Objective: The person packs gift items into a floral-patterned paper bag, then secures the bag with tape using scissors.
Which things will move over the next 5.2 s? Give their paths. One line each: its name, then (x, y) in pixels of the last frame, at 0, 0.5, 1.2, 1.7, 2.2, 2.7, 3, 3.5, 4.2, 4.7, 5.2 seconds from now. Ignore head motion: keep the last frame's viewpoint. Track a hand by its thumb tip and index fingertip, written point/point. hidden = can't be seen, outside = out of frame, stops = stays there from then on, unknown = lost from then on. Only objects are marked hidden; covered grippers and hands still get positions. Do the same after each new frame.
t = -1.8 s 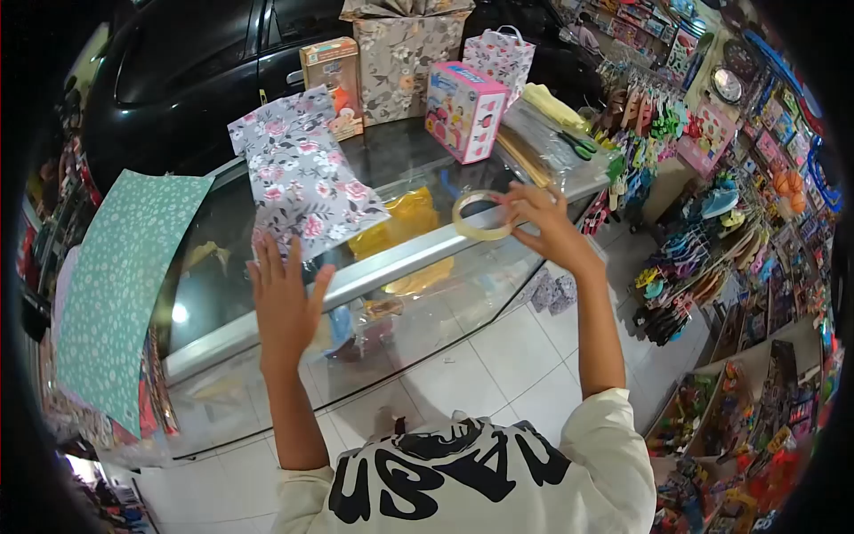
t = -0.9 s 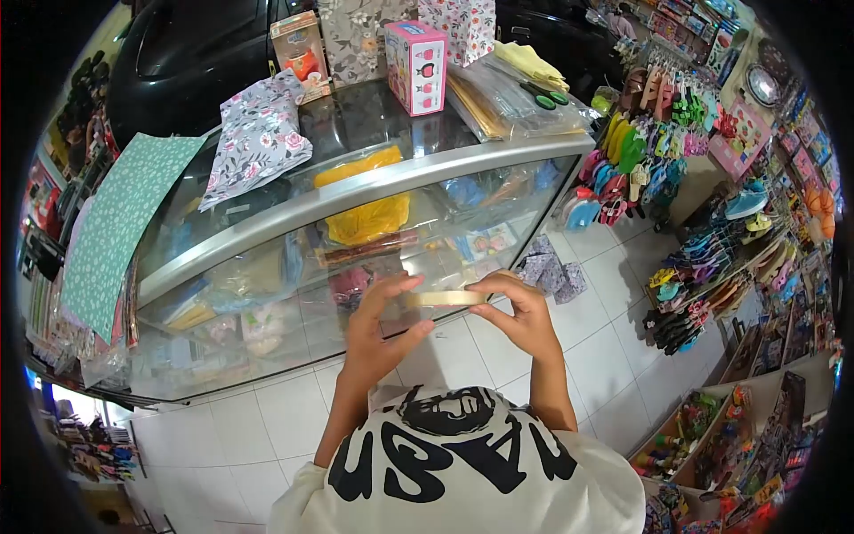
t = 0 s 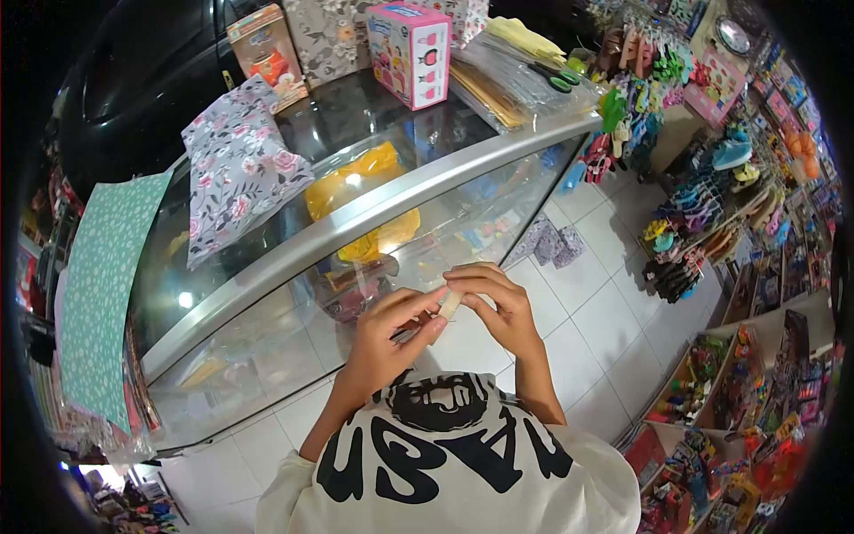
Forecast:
roll of clear tape: (447, 306) (499, 309) (571, 324) (583, 337) (553, 330) (479, 353) (478, 343) (485, 385) (490, 340) (490, 332) (498, 323)
left hand: (442, 324)/(444, 295) (490, 323)/(494, 308) (555, 351)/(564, 329) (559, 361)/(559, 351) (526, 349)/(527, 343) (448, 325)/(451, 320) (463, 329)/(474, 324) (474, 344)/(478, 342) (487, 339)/(472, 316) (500, 330)/(486, 311) (501, 333)/(486, 305)
right hand: (461, 299)/(451, 285) (513, 301)/(505, 285) (580, 344)/(582, 329) (583, 362)/(590, 352) (558, 359)/(563, 352) (493, 389)/(500, 374) (504, 328)/(503, 315) (485, 349)/(471, 331) (492, 323)/(508, 295) (508, 320)/(525, 297) (517, 304)/(533, 280)

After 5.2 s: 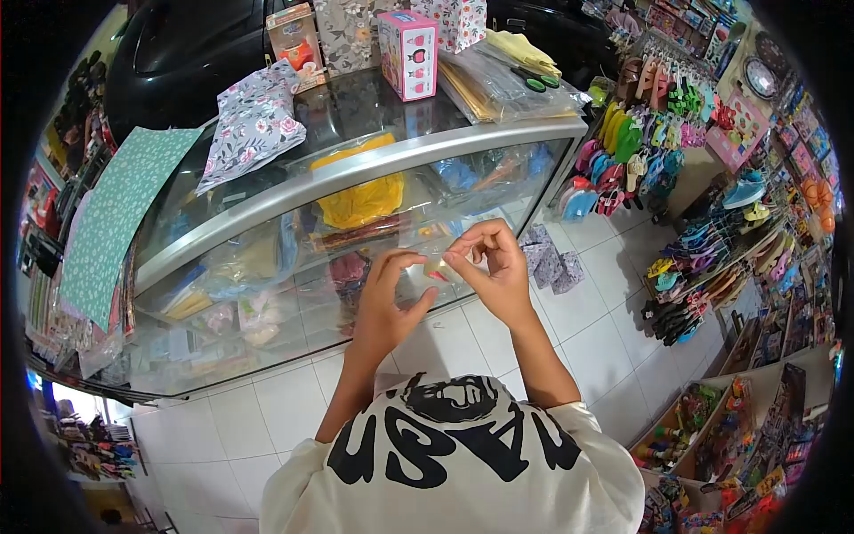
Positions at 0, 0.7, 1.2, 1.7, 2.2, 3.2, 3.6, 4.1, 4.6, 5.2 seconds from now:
roll of clear tape: (430, 278) (471, 305) (452, 319) (443, 316) (380, 170) (359, 114) (361, 119) (360, 120) (351, 121) (362, 133)
green and black scissors: (532, 79) (532, 79) (532, 79) (532, 79) (529, 80) (454, 98) (444, 95) (436, 94) (443, 89) (527, 82)
left hand: (437, 293)/(423, 260) (463, 310)/(460, 287) (460, 303)/(450, 293) (447, 300)/(443, 292) (367, 139)/(367, 132) (361, 98)/(363, 76) (365, 106)/(367, 82) (367, 107)/(369, 82) (369, 109)/(374, 77) (394, 116)/(402, 87)
right hand: (448, 261)/(465, 239) (457, 261)/(478, 239) (451, 255)/(468, 233) (456, 229)/(461, 222) (536, 86)/(538, 71) (482, 124)/(471, 86) (461, 117)/(457, 89) (449, 112)/(446, 90) (460, 115)/(458, 87) (533, 98)/(539, 80)

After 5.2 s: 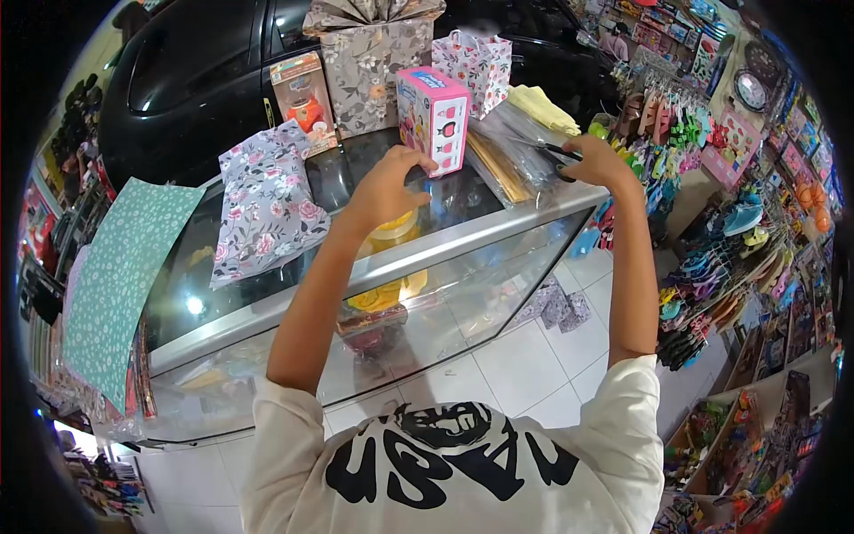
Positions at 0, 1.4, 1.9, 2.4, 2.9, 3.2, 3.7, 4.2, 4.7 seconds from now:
strip of clear tape: hidden (321, 298) (262, 310) (246, 244) (267, 265) (272, 269) hidden hidden hidden
left hand: (425, 202)/(433, 168) (310, 307)/(306, 294) (243, 319)/(240, 312) (222, 269)/(229, 252) (242, 285)/(249, 267) (245, 287)/(256, 277) (242, 296)/(256, 286) (240, 295)/(249, 286) (244, 293)/(256, 287)
right hand: (563, 174)/(568, 152) (329, 319)/(327, 287) (288, 325)/(280, 313) (263, 236)/(261, 222) (288, 257)/(289, 248) (293, 264)/(291, 252) (287, 267)/(277, 249) (291, 276)/(276, 254) (291, 272)/(291, 261)

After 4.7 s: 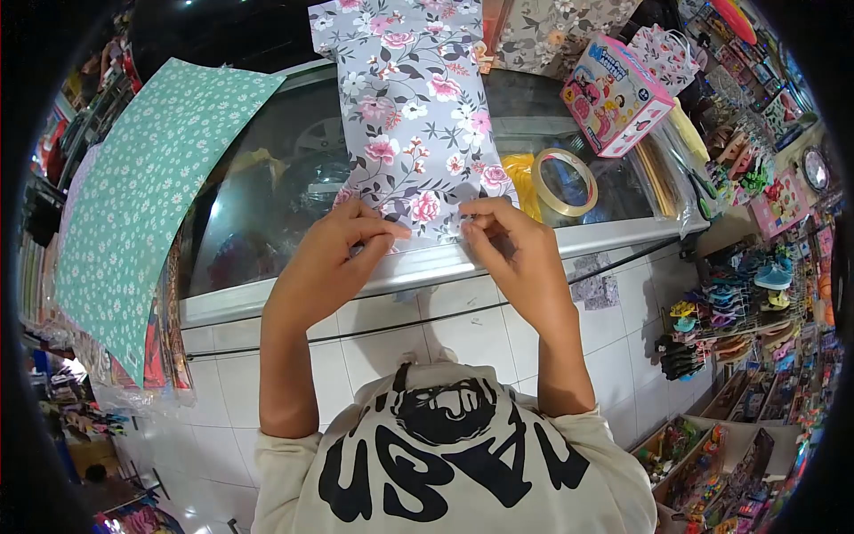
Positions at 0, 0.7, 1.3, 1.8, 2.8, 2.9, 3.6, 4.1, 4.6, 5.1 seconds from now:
grey paper bag with pink flowers: (415, 125) (415, 108) (416, 111) stops
left hand: (383, 242)/(403, 236) (385, 219)/(406, 210) (389, 221)/(401, 199) (386, 229)/(391, 185) (389, 230)/(391, 184) (390, 231)/(393, 185) (386, 230)/(388, 190) (390, 224)/(391, 181) (397, 221)/(387, 191) (402, 223)/(401, 220)
right hand: (473, 231)/(472, 214) (471, 210)/(467, 187) (470, 215)/(466, 202) (478, 209)/(469, 207) (431, 228)/(446, 204) (429, 224)/(441, 198) (451, 215)/(449, 202) (466, 209)/(468, 196) (472, 217)/(474, 199) (464, 218)/(458, 216)

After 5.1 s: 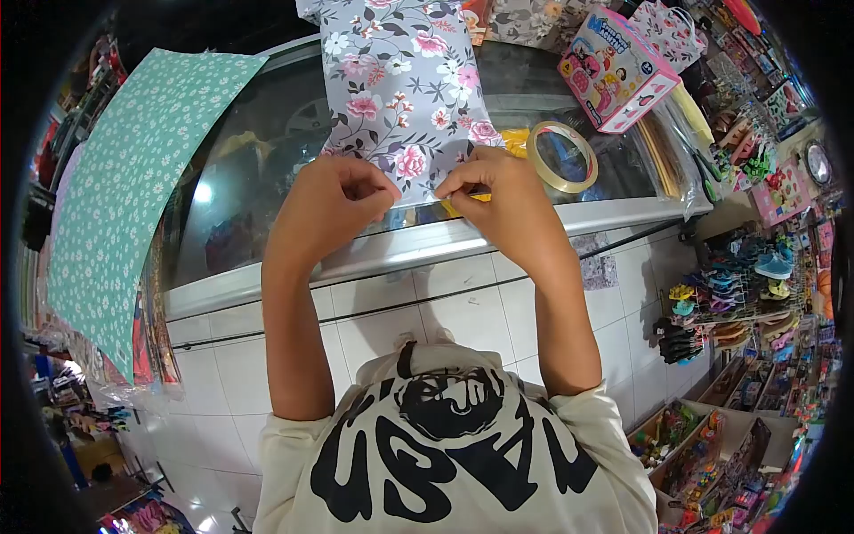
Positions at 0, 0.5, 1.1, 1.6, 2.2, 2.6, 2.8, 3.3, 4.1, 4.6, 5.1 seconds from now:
grey paper bag with pink flowers: (403, 88) (402, 88) (405, 87) (406, 88) (407, 94) (411, 63) outside (605, 430) (590, 516) (586, 514) (580, 519)
left hand: (386, 201)/(386, 198) (374, 201)/(398, 198) (380, 203)/(413, 195) (373, 202)/(373, 203) (335, 186)/(340, 159) (294, 70)/(278, 31) unknown
right hand: (453, 194)/(447, 192) (448, 195)/(444, 190) (449, 196)/(446, 192) (454, 182)/(463, 186) (513, 179)/(501, 150) (523, 89)/(533, 71) (633, 0)/outside (744, 312)/(770, 277) (619, 500)/(644, 479) (610, 504)/(623, 491) (607, 507)/(612, 498)

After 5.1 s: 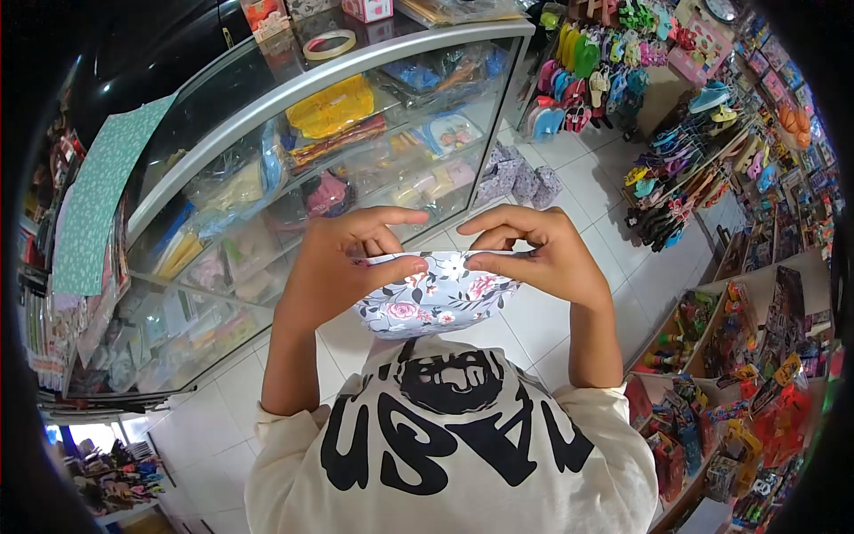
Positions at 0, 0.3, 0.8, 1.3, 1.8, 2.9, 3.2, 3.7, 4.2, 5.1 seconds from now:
grey paper bag with pink flowers: (435, 291) (431, 326) (426, 329) (427, 322) (437, 315) (432, 307) (425, 300) (389, 236) (367, 187) (217, 107)
left hand: (419, 267)/(422, 238) (416, 300)/(418, 282) (402, 305)/(409, 296) (408, 288)/(412, 282) (417, 285)/(418, 280) (408, 279)/(409, 236) (383, 273)/(376, 235) (349, 226)/(347, 220) (309, 277)/(319, 269) (154, 157)/(161, 149)
right hand: (475, 265)/(469, 245) (467, 299)/(459, 286) (459, 301)/(448, 290) (459, 290)/(454, 281) (437, 270)/(428, 245) (467, 278)/(476, 249) (461, 264)/(472, 241) (465, 245)/(471, 205) (428, 167)/(416, 162) (312, 73)/(326, 62)

